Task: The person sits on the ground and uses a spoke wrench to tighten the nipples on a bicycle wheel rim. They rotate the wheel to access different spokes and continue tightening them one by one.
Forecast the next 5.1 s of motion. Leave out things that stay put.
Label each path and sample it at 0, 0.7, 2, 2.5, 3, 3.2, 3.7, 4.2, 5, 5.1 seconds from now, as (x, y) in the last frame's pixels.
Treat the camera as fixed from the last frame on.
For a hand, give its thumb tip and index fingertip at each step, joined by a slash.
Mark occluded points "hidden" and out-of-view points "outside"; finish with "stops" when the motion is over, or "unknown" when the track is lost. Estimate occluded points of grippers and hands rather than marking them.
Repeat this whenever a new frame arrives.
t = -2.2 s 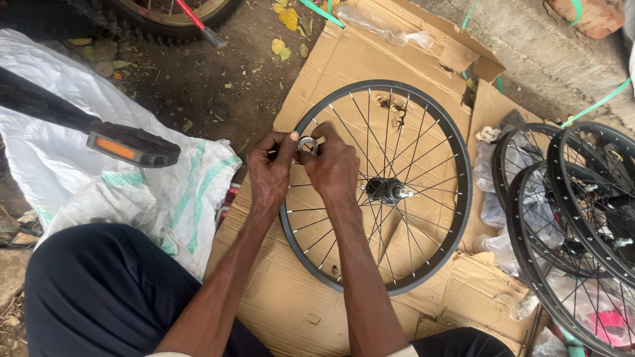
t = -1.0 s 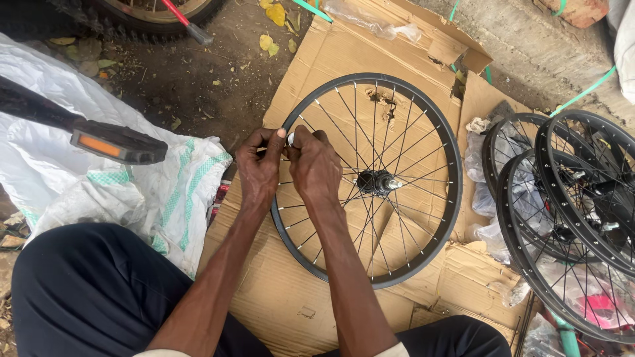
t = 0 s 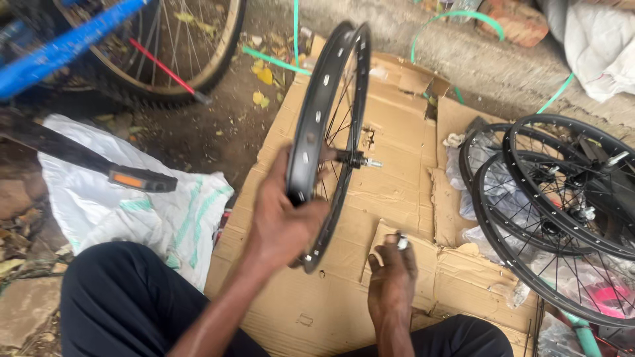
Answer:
black spoked bicycle wheel: (332, 149) (333, 140) (195, 65) (201, 86) stops
black spoked bicycle wheel: (578, 183) (578, 183) (578, 183) (578, 183) (503, 145) (459, 123) (299, 183) (301, 179) stops
round silver spoke wrench: (402, 241) (377, 245) (450, 253) (471, 229) (499, 196) (513, 179) (317, 257) (361, 242) hidden hidden
left hand: (320, 203)/(319, 144) (343, 136)/(325, 102) (169, 100)/(112, 85) (247, 181)/(241, 166) (259, 178)/(253, 171) (263, 171)/(263, 174) (227, 155)/(240, 145) (228, 153)/(238, 156) (229, 162)/(237, 166) (231, 160)/(239, 165)
right hand: (393, 240)/(394, 236) (367, 242)/(364, 243) (438, 246)/(438, 246) (532, 189)/(549, 193) unknown

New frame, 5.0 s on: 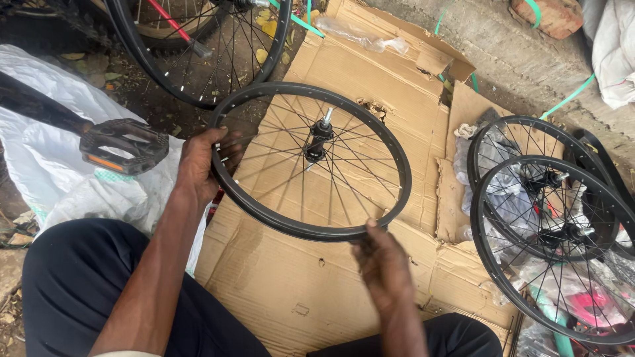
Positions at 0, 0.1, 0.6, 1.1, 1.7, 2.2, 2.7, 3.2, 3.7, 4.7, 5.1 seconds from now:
black spoked bicycle wheel: (312, 162) (312, 162) (314, 161) (315, 159) (314, 162) (318, 165) (321, 161) (325, 160) stops
round silver spoke wrench: hidden hidden hidden hidden (399, 185) (304, 156) (297, 137) (271, 130) (266, 132) stops
left hand: (223, 128)/(232, 133) (226, 126)/(233, 132) (232, 128)/(237, 133) (233, 127)/(237, 131) (241, 143)/(233, 118) (241, 127)/(243, 139) (250, 124)/(255, 136) (242, 122)/(258, 131) (236, 122)/(252, 131) (239, 123)/(250, 137) (239, 122)/(248, 142)
right hand: (375, 224)/(369, 225) (397, 218)/(392, 216) (391, 218)/(381, 220) (384, 226)/(377, 227) (385, 191)/(392, 191) (295, 165)/(306, 143) (290, 152)/(297, 123) (277, 141)/(269, 120) (264, 140)/(278, 109) (258, 143)/(266, 130) (260, 141)/(266, 132)

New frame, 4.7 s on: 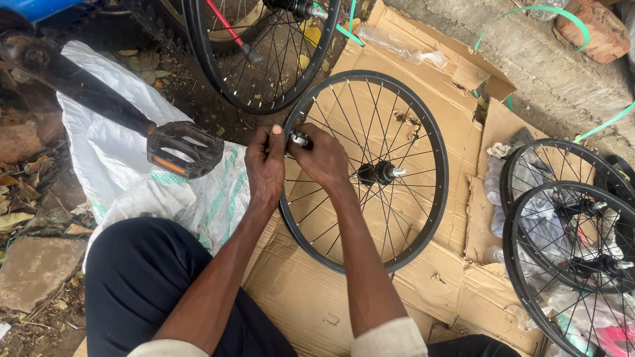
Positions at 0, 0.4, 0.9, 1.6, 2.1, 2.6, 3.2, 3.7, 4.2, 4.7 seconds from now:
round silver spoke wrench: (299, 140) (299, 139) (300, 138) (301, 137) (304, 162) (295, 157) (295, 154) (297, 156) (295, 155) (319, 131)
left hand: (278, 127)/(286, 141) (278, 127)/(283, 146) (277, 126)/(283, 146) (279, 126)/(285, 144) (278, 124)/(270, 158) (278, 124)/(270, 158) (277, 124)/(272, 158) (265, 122)/(276, 154) (279, 124)/(271, 157) (281, 124)/(293, 134)
right hand: (292, 148)/(300, 135) (293, 146)/(300, 137) (294, 145)/(301, 136) (293, 148)/(303, 137) (300, 168)/(305, 149) (290, 170)/(298, 156) (290, 158)/(303, 153) (293, 165)/(303, 157) (290, 166)/(297, 162) (314, 144)/(325, 121)

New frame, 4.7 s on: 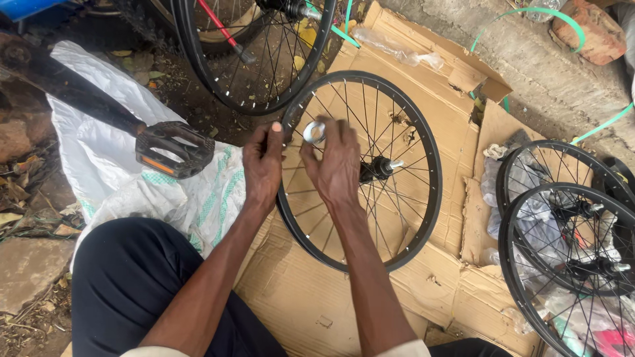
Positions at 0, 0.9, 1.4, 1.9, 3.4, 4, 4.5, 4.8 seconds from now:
round silver spoke wrench: (314, 132) (293, 149) (292, 149) (294, 148) (294, 150) (293, 150) (297, 140) (302, 133)
left hand: (275, 125)/(288, 135) (272, 127)/(272, 154) (272, 127)/(271, 154) (273, 128)/(273, 155) (272, 128)/(269, 157) (271, 128)/(268, 157) (274, 130)/(272, 159) (277, 131)/(274, 156)
right hand: (309, 145)/(320, 122) (297, 160)/(306, 145) (293, 160)/(299, 150) (285, 161)/(297, 143) (288, 162)/(297, 149) (286, 164)/(298, 153) (299, 141)/(302, 133) (292, 145)/(302, 125)

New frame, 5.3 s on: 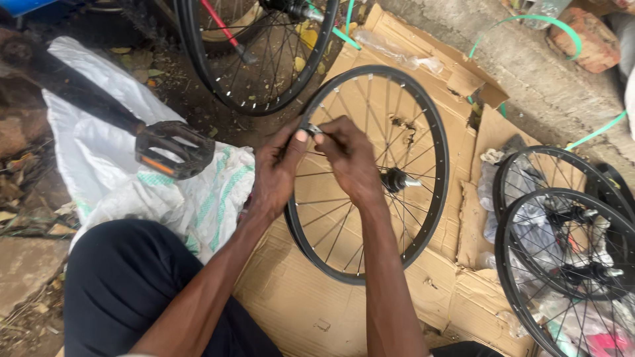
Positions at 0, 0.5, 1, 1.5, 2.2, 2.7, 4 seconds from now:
black spoked bicycle wheel: (367, 175) (376, 199) stops
round silver spoke wrench: (312, 130) (311, 154) (314, 159) (312, 159) stops
left hand: (303, 134)/(307, 120) (298, 149)/(306, 153) (297, 150)/(305, 158) (301, 153)/(308, 149) (301, 153)/(308, 150) (298, 151)/(307, 152) (297, 153)/(300, 156)
right hand: (314, 140)/(319, 133) (309, 157)/(318, 156) (306, 165)/(315, 156) (314, 163)/(328, 162) (314, 161)/(326, 166) (307, 164)/(314, 154) (302, 165)/(310, 156)

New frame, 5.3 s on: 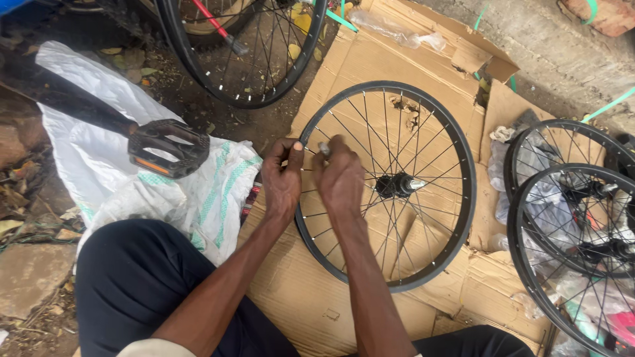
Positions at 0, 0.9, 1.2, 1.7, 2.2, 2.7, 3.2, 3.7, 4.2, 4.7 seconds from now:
round silver spoke wrench: (323, 149) (326, 134) stops
right hand: (320, 156)/(324, 151) (324, 145)/(337, 131) (316, 141)/(333, 130) (316, 140)/(336, 138) (316, 133)/(333, 139) (315, 137)/(325, 137) (311, 146)/(330, 142) (316, 138)/(328, 136) (312, 146)/(324, 136) (320, 141)/(335, 138)

